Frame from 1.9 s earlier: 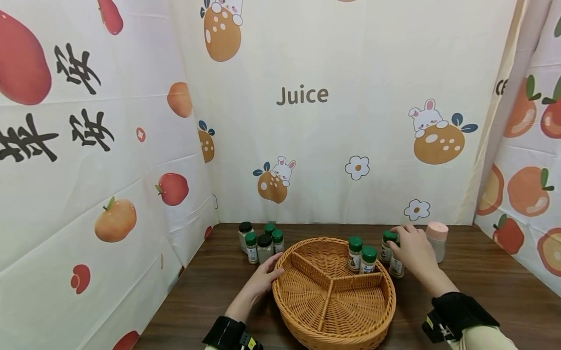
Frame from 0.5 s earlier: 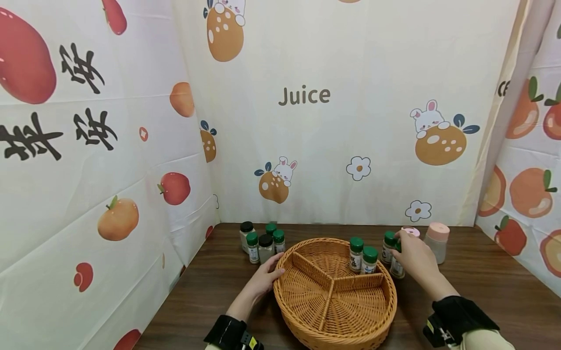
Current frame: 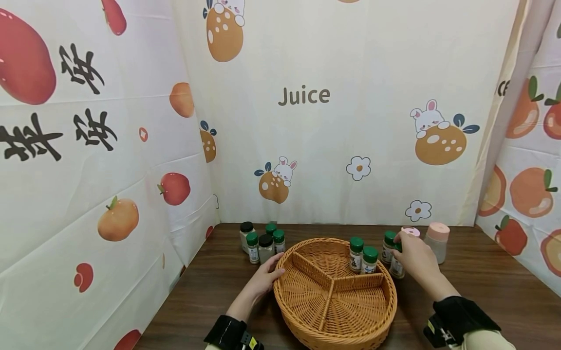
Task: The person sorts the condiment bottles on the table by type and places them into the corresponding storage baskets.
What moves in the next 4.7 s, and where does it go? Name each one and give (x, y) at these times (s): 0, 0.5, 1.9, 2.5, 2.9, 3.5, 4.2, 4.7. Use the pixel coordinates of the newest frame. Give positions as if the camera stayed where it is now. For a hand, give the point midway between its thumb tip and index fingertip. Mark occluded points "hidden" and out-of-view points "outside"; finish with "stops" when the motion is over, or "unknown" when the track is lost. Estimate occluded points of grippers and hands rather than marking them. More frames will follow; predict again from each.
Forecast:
green-capped spice bottle: (397, 262) (395, 259) (377, 236) (366, 232) (358, 228) (348, 231) (346, 241) (348, 251)
right hand: (397, 250) (396, 248) (376, 226) (364, 222) (357, 220) (346, 224) (341, 234) (343, 246)

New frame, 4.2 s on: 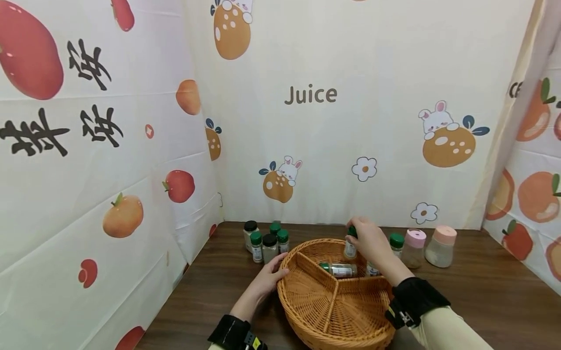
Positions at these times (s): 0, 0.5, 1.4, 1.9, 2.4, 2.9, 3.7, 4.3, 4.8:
green-capped spice bottle: (339, 269) (339, 269) (339, 269) (333, 272) (336, 272) (346, 267) (351, 266) stops
right hand: (347, 235) (348, 247) (326, 258) (324, 271) (327, 269) (337, 263) (351, 262) (354, 245) (378, 232)

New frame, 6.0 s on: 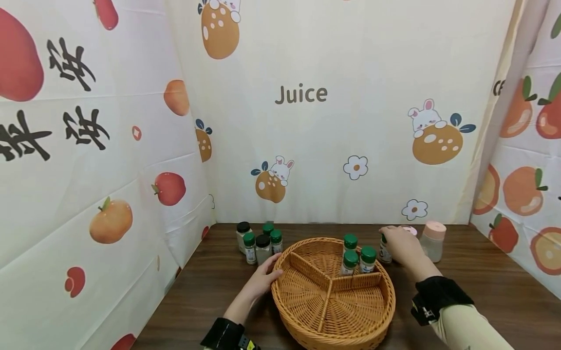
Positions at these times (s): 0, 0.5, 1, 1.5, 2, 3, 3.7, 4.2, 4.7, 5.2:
green-capped spice bottle: (386, 249) (385, 249) (385, 251) (385, 253) (386, 254) (341, 224) (336, 237) (340, 246) stops
right hand: (385, 239) (388, 241) (386, 243) (386, 244) (386, 243) (343, 216) (336, 231) (338, 239) (345, 235) (367, 234)

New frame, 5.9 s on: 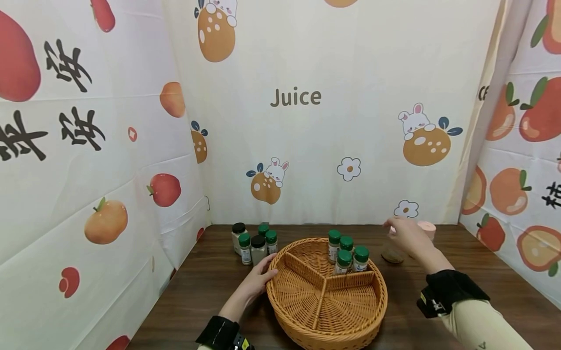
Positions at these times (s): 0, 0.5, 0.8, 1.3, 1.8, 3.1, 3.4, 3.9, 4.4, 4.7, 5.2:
pink-lidded jar of brown seasoning: (394, 247) (394, 245) (393, 244) (393, 247) (392, 250) (391, 246) (391, 248) (385, 252) (379, 266) (378, 277) (376, 285)
right hand: (388, 232) (397, 233) (396, 233) (395, 235) (394, 239) (392, 233) (392, 234) (388, 239) (380, 253) (380, 264) (377, 270)

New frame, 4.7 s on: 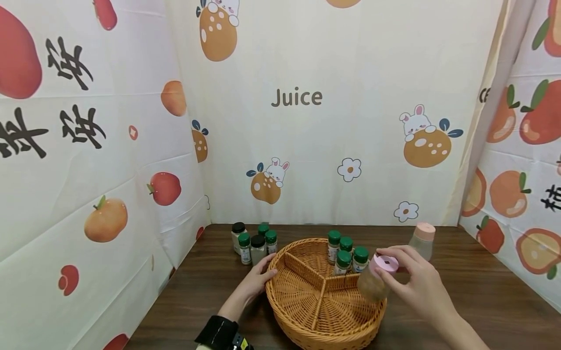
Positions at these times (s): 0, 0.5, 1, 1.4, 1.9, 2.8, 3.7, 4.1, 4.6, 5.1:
pink-lidded jar of brown seasoning: (377, 278) (375, 286) (370, 284) (363, 289) (361, 297) stops
right hand: (379, 265) (376, 271) (371, 270) (363, 277) (359, 285) (359, 290) (372, 273) (386, 258) (403, 239) (416, 226)

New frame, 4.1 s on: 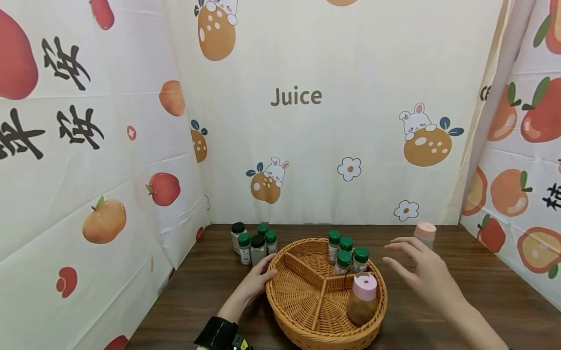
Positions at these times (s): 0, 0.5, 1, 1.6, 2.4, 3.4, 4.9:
right hand: (386, 258) (403, 239) (417, 226) (422, 227) stops

